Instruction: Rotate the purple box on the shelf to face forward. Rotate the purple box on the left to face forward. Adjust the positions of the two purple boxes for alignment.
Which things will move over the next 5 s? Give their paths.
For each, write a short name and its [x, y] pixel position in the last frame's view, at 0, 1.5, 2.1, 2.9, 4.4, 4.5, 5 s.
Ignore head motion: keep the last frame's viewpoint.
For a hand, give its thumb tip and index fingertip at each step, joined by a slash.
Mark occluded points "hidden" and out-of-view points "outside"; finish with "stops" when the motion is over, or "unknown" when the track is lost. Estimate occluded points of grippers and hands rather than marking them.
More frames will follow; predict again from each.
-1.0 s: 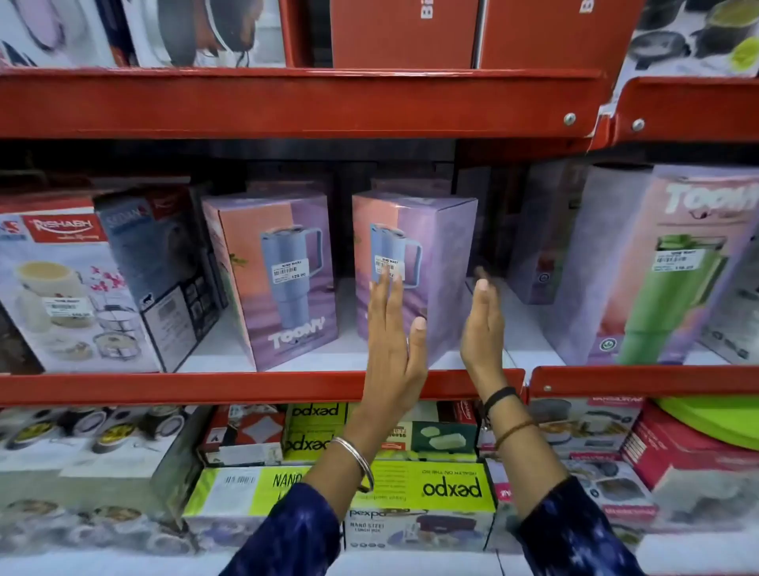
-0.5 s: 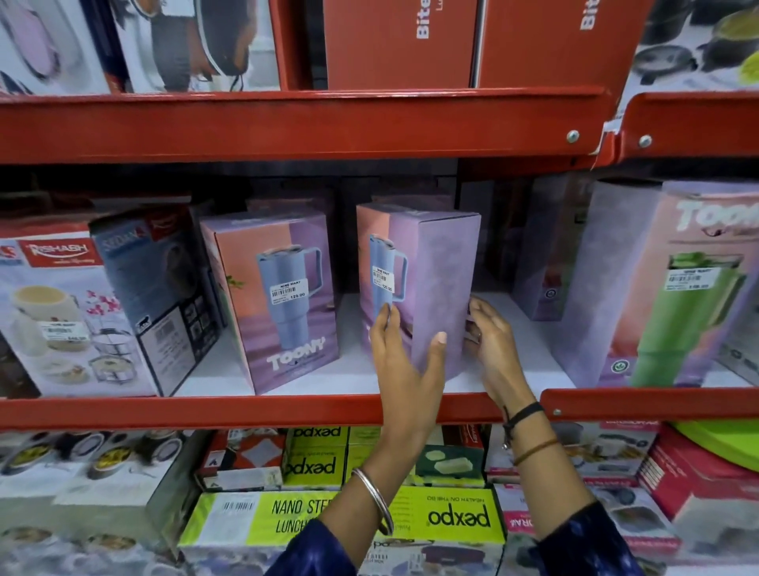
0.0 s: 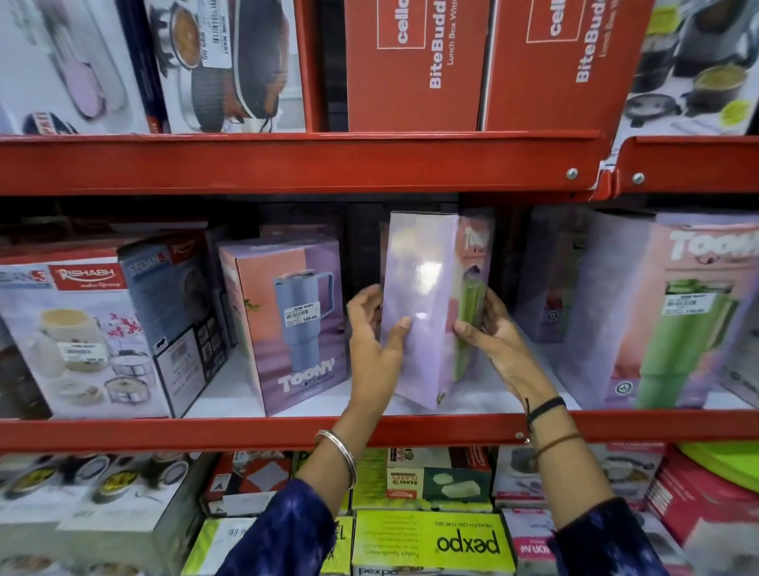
purple Toony tumbler box: [435, 306] [428, 320] stops
purple Toony tumbler box: [288, 323] [288, 323] [288, 323] [300, 299] [274, 324] [274, 327] [259, 337]
left hand: [407, 319]/[384, 288] [288, 372]/[299, 335] [185, 294]/[244, 298] [181, 292]/[252, 287] [157, 338]/[217, 308] [152, 343]/[214, 311] [126, 366]/[194, 325]
right hand: [448, 333]/[466, 287] [386, 340]/[385, 315] [247, 356]/[277, 328] [270, 331]/[347, 280] [328, 325]/[330, 331] [342, 331]/[327, 337] [335, 355]/[317, 355]

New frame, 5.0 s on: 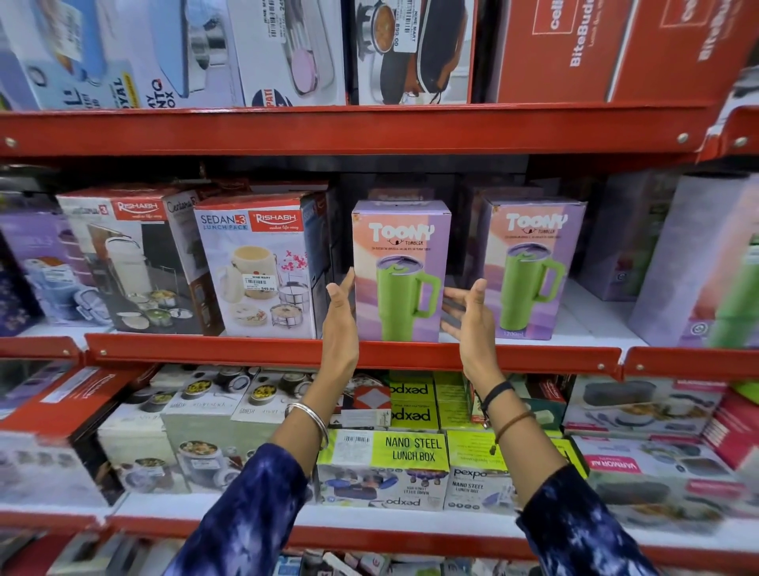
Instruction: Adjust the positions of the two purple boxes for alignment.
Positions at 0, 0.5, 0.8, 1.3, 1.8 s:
left hand: [335, 280]/[355, 260] [466, 271]/[479, 257] [481, 260]/[485, 254] [488, 264]/[502, 254] [491, 286]/[495, 272]
right hand: [477, 282]/[441, 290] [595, 278]/[566, 266] [625, 273]/[578, 269] [628, 276]/[572, 275] [646, 287]/[584, 286]

